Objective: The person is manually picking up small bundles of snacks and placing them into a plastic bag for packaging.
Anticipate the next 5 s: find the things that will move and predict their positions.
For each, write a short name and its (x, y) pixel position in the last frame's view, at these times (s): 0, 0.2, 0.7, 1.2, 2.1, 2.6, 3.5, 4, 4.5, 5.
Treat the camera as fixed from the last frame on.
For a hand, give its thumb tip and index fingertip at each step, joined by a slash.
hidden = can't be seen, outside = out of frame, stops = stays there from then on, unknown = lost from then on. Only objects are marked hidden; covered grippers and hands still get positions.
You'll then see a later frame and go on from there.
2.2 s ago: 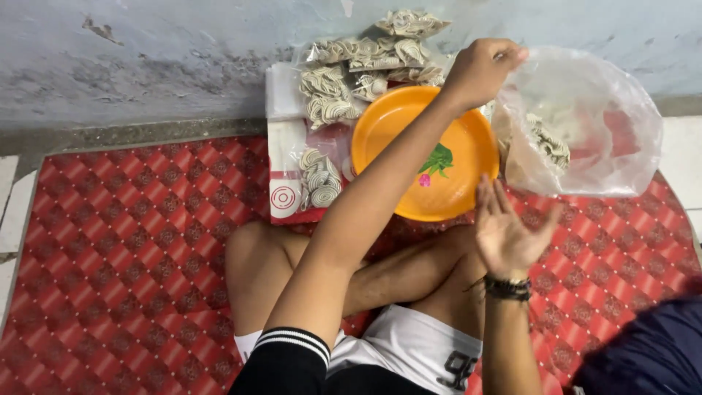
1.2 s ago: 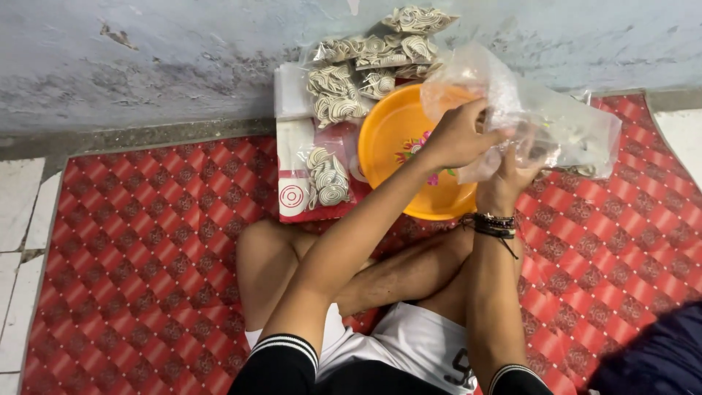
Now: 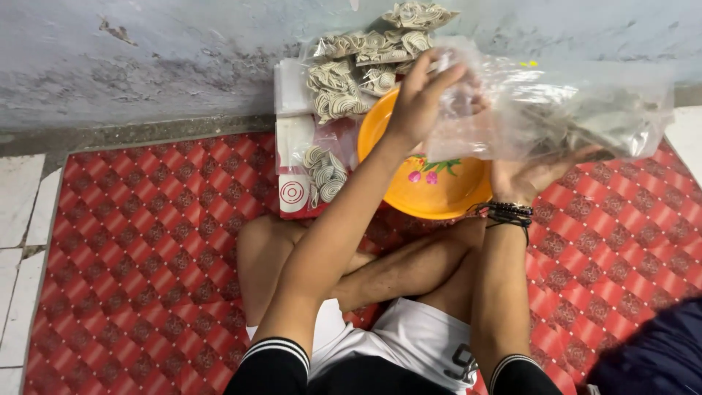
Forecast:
large clear plastic bag: (548, 106) (534, 105) (528, 102) (526, 90) (507, 82) (500, 77) (553, 95) (564, 112) (564, 134) (602, 151)
small clear bag of spiral snacks: (325, 172) (325, 172) (325, 172) (325, 172) (325, 172) (325, 172) (325, 172) (325, 172) (325, 172) (332, 155)
heap of loose spiral snacks: (587, 126) (560, 123) (566, 113) (556, 104) (416, 143) stops
left hand: (458, 68)/(460, 50) (441, 96)/(420, 64) (432, 132)/(405, 66) (419, 140)/(412, 88) (402, 160)/(393, 113) (399, 161)/(390, 118) (445, 108)/(430, 59) (543, 127)/(548, 75) (578, 190)/(601, 133) (356, 161)/(315, 139)
right hand: (593, 152)/(571, 115) (579, 143)/(557, 114) (561, 135)/(567, 112) (577, 123)/(576, 101) (536, 103)/(617, 93) (512, 91)/(601, 69) (632, 150)/(627, 141) (474, 181)/(518, 166) (565, 190)/(564, 187) (602, 201)/(595, 206)

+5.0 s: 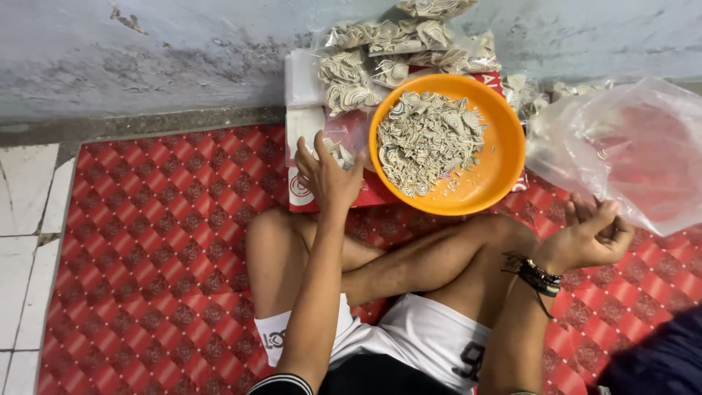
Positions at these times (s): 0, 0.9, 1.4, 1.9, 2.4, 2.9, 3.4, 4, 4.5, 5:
large clear plastic bag: (625, 154) (611, 187) (614, 151) (581, 254) stops
small clear bag of spiral snacks: (338, 151) (372, 133) (371, 129) (371, 132) (374, 133) (381, 138) (381, 142) (385, 146) (382, 148) (380, 148)
left hand: (363, 157)/(320, 134) (369, 152)/(365, 119) (366, 150)/(361, 119) (375, 142)/(371, 120) (383, 149)/(375, 125) (394, 155)/(372, 121) (394, 159)/(364, 118) (395, 166)/(377, 127) (395, 165)/(372, 125) (394, 165)/(371, 124)
right hand: (620, 204)/(612, 208) (602, 189)/(591, 194) (577, 151)/(573, 149) (434, 159)/(442, 141) (432, 144)/(435, 139) (419, 147)/(424, 135) (429, 139)/(429, 131) (417, 130)/(417, 123) (406, 137)/(403, 127) (404, 137)/(397, 124)

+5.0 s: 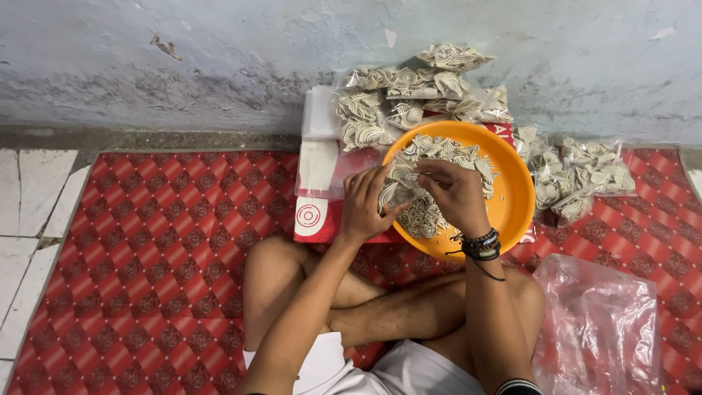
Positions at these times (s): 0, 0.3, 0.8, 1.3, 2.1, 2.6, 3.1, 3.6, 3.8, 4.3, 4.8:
right hand: (422, 178)/(416, 165) (425, 168)/(416, 164) (416, 172)/(414, 161) (411, 176)/(405, 167) (432, 206)/(443, 189) (437, 198)/(437, 189) (446, 190)/(442, 184) (457, 167)/(460, 160) (460, 162)/(465, 157) (422, 174)/(426, 168) (421, 176)/(426, 170)

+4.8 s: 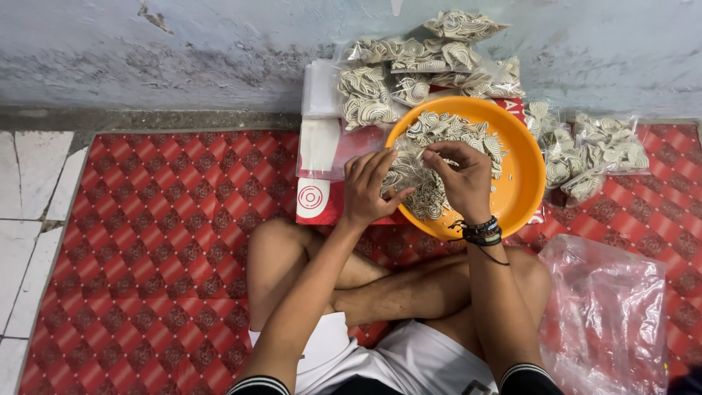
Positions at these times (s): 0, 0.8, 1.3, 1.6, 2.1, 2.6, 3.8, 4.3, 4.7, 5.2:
small clear bag of spiral snacks: (404, 168) (404, 169) (404, 168) (403, 168) (400, 169) (398, 166) (399, 163) (396, 164) (398, 160) (391, 159)
left hand: (415, 187)/(397, 151) (415, 186)/(398, 152) (415, 186)/(398, 151) (415, 186)/(398, 150) (412, 186)/(389, 148) (410, 184)/(383, 144) (412, 182)/(387, 143) (410, 182)/(384, 143) (410, 179)/(382, 141) (405, 177)/(377, 143)
right hand: (425, 154)/(430, 147) (429, 151)/(435, 145) (440, 153)/(435, 143) (423, 158)/(428, 147) (431, 154)/(416, 155) (429, 158)/(413, 151) (431, 159)/(417, 156) (423, 162)/(410, 156) (436, 149)/(419, 141) (422, 181)/(423, 166)

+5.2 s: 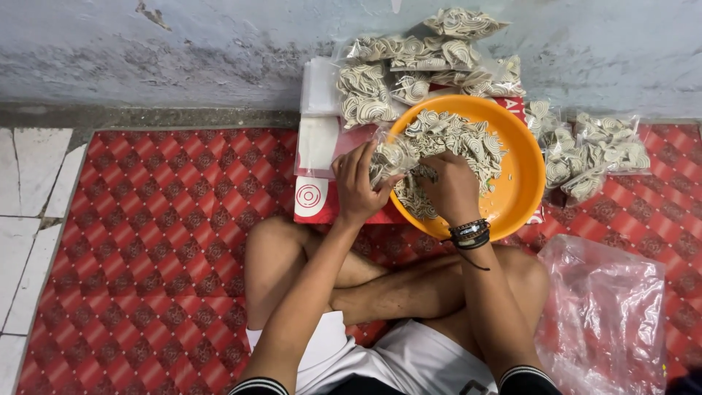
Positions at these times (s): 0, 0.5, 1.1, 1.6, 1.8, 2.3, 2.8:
right hand: (422, 179)/(423, 164) (441, 164)/(439, 153) (443, 159)/(447, 146) (429, 179)/(431, 163) (423, 179)/(426, 162) (428, 170)/(427, 160) (419, 178)/(420, 166)

